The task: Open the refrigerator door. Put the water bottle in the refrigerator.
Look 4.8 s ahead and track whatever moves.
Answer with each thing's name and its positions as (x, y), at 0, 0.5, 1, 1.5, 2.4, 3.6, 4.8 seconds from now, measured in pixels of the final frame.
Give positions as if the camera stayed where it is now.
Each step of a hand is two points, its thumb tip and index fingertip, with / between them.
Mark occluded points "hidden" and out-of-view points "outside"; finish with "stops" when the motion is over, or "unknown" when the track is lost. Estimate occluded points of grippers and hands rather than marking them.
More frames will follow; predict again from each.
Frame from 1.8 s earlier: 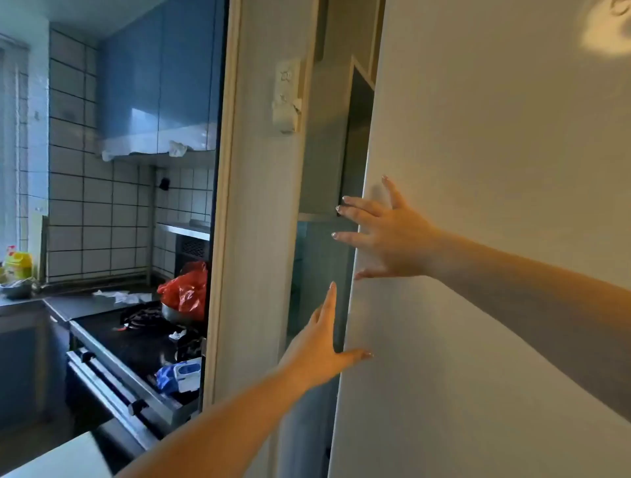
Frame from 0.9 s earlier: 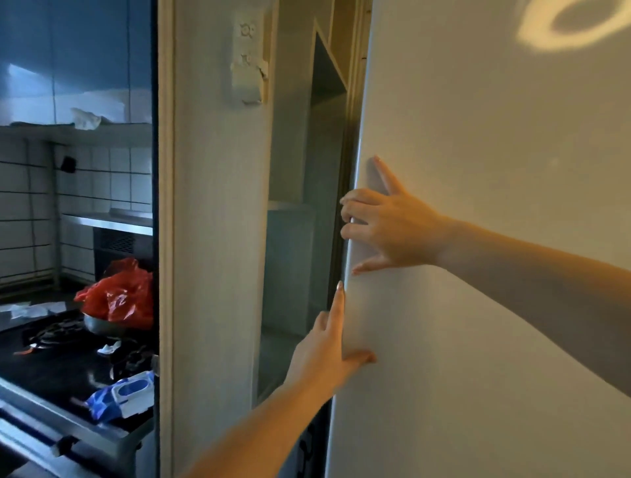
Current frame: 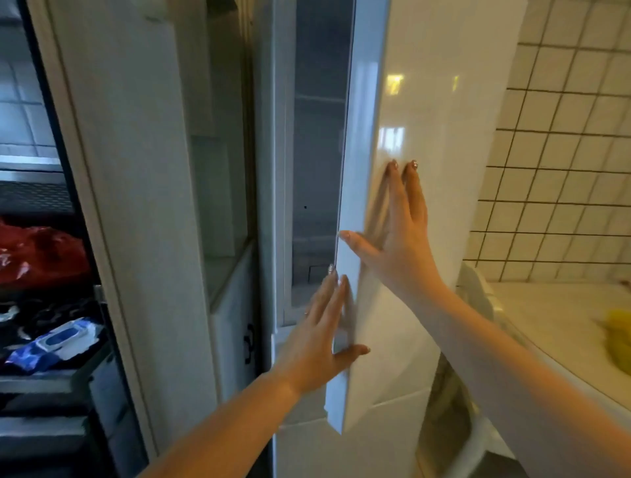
white refrigerator door: (419, 197) (524, 236) (609, 227) (617, 224) (577, 222) outside outside
left hand: (372, 346)/(342, 274) (602, 452)/(581, 368) outside outside outside outside outside
right hand: (340, 228)/(396, 161) (569, 312)/outside outside outside outside outside outside

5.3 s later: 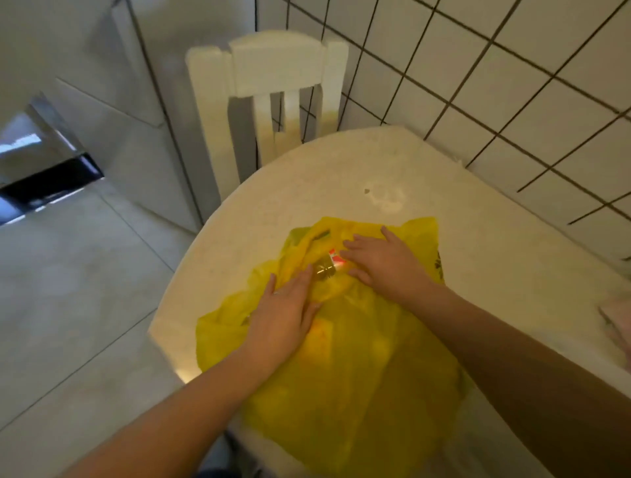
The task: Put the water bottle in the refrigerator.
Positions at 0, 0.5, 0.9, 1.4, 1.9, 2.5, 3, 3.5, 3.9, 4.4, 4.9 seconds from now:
yellow plastic bag: (335, 345) (339, 351) (338, 359) (351, 362) (356, 367) (359, 373) (351, 363) stops
water bottle with white cap and red label: hidden hidden (301, 316) (301, 316) (301, 316) (301, 316) (310, 323) (311, 325) (278, 301) (37, 340) hidden
water bottle with blue cap and blue label: hidden hidden (364, 284) (364, 284) (364, 284) (364, 284) (359, 291) (363, 292) (388, 294) (170, 285) outside
left hand: (321, 299)/(311, 261) (337, 318)/(351, 285) (373, 396)/(383, 347) (394, 401)/(372, 342) (373, 407)/(379, 370) (371, 417)/(373, 372) (321, 364)/(338, 307) (322, 363)/(331, 309) (306, 359)/(272, 285) outside unknown
right hand: (346, 273)/(336, 252) (390, 283)/(384, 269) (429, 366)/(423, 303) (396, 349)/(377, 304) (426, 387)/(416, 379) (421, 377)/(405, 336) (379, 317)/(369, 262) (386, 323)/(378, 272) (396, 353)/(407, 290) (133, 422)/(162, 299) unknown

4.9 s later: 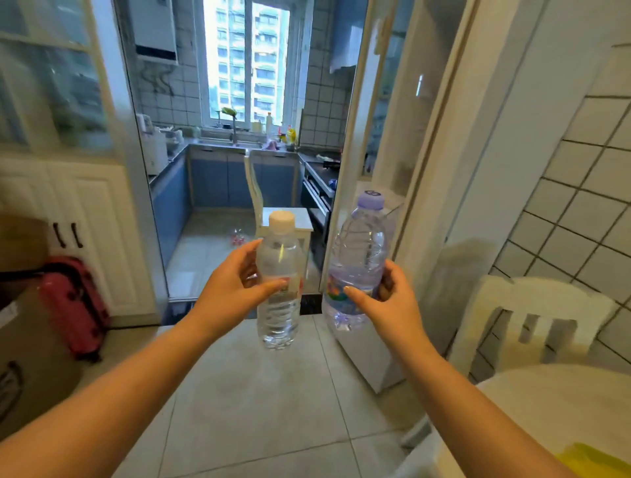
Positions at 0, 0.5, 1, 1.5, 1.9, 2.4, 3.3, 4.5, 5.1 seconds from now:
water bottle with white cap and red label: (280, 281) (268, 214) (315, 155) (370, 139) (420, 140) (455, 144) (459, 149) (476, 150) (476, 149)
water bottle with blue cap and blue label: (356, 261) (328, 201) (358, 161) (403, 149) (450, 144) (479, 148) (474, 154) (485, 152) (484, 151)
left hand: (286, 280)/(273, 238) (270, 206)/(261, 179) (317, 147)/(312, 129) (369, 133)/(369, 120) (418, 131)/(421, 122) (457, 137)/(458, 129) (453, 157)/(455, 147) (471, 159)/(467, 153) (473, 159)/(468, 153)
right hand: (347, 291)/(363, 258) (318, 215)/(334, 198) (347, 169)/(362, 159) (390, 152)/(408, 149) (440, 147)/(454, 144) (467, 152)/(488, 146) (465, 162)/(479, 151) (476, 158)/(493, 153) (474, 158)/(491, 151)

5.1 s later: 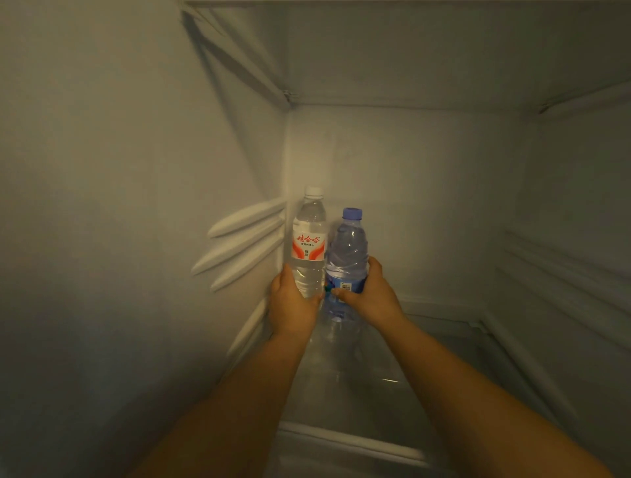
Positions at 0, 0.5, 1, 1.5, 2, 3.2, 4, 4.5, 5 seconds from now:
left hand: (326, 288)/(302, 269) (347, 337)/(339, 295) outside unknown
right hand: (333, 287)/(356, 257) (394, 345)/(413, 282) outside unknown

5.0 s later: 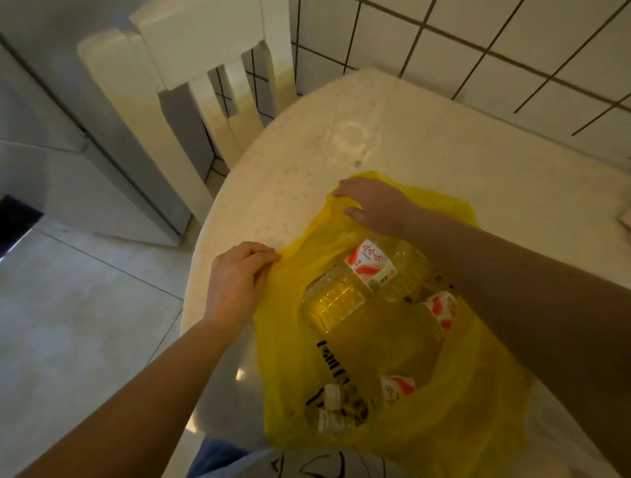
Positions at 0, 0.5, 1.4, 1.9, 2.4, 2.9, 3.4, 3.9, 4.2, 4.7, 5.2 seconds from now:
yellow plastic bag: (385, 330) (366, 332) (366, 332) (366, 332) (366, 332) (366, 332) (366, 332) (366, 332) (366, 332) hidden hidden
water bottle with white cap and red label: (353, 281) (353, 281) (380, 272) (375, 273) (374, 274) (370, 262) (383, 380) hidden hidden hidden hidden
water bottle with white cap and red label: (406, 271) (406, 271) (428, 257) (424, 259) (422, 259) (425, 272) (556, 417) hidden hidden hidden hidden
left hand: (270, 262)/(278, 255) (350, 233)/(351, 213) (391, 280)/(393, 231) (383, 283)/(384, 228) (388, 279)/(385, 228) (383, 290)/(371, 213) (408, 375)/(372, 272) unknown
right hand: (346, 208)/(334, 190) (438, 182)/(423, 162) (408, 275)/(413, 241) (404, 254)/(437, 235) (399, 251)/(454, 243) (405, 269)/(440, 244) (525, 336)/(481, 261) unknown

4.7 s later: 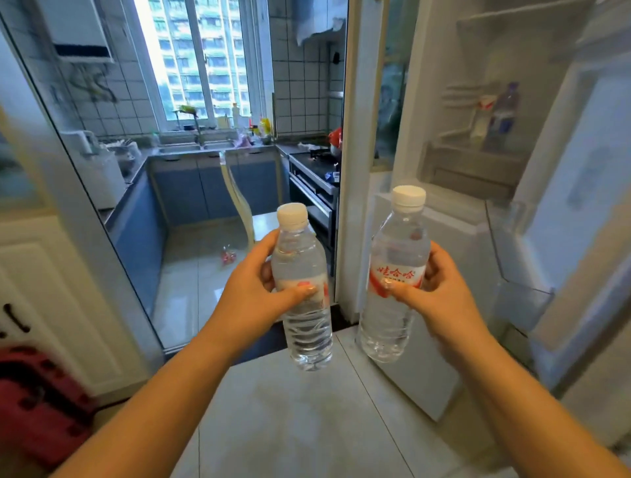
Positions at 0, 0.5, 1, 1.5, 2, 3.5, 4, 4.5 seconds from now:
water bottle with white cap and red label: (302, 287) (335, 172) (389, 128) (448, 106) (483, 109) (518, 108) (528, 110) (523, 106)
water bottle with white cap and red label: (395, 275) (381, 167) (417, 133) (477, 106) (505, 106) (534, 108) (546, 109) (545, 109)
left hand: (311, 288)/(294, 231) (344, 174)/(331, 147) (394, 126)/(394, 104) (452, 103)/(454, 78) (488, 102)/(491, 81) (511, 133)/(512, 98) (515, 139)/(522, 104) (507, 138)/(519, 107)
right hand: (373, 290)/(401, 238) (373, 175)/(389, 153) (410, 135)/(433, 120) (470, 106)/(496, 90) (499, 101)/(524, 93) (519, 120)/(538, 103) (529, 123)/(553, 106) (532, 132)/(572, 109)

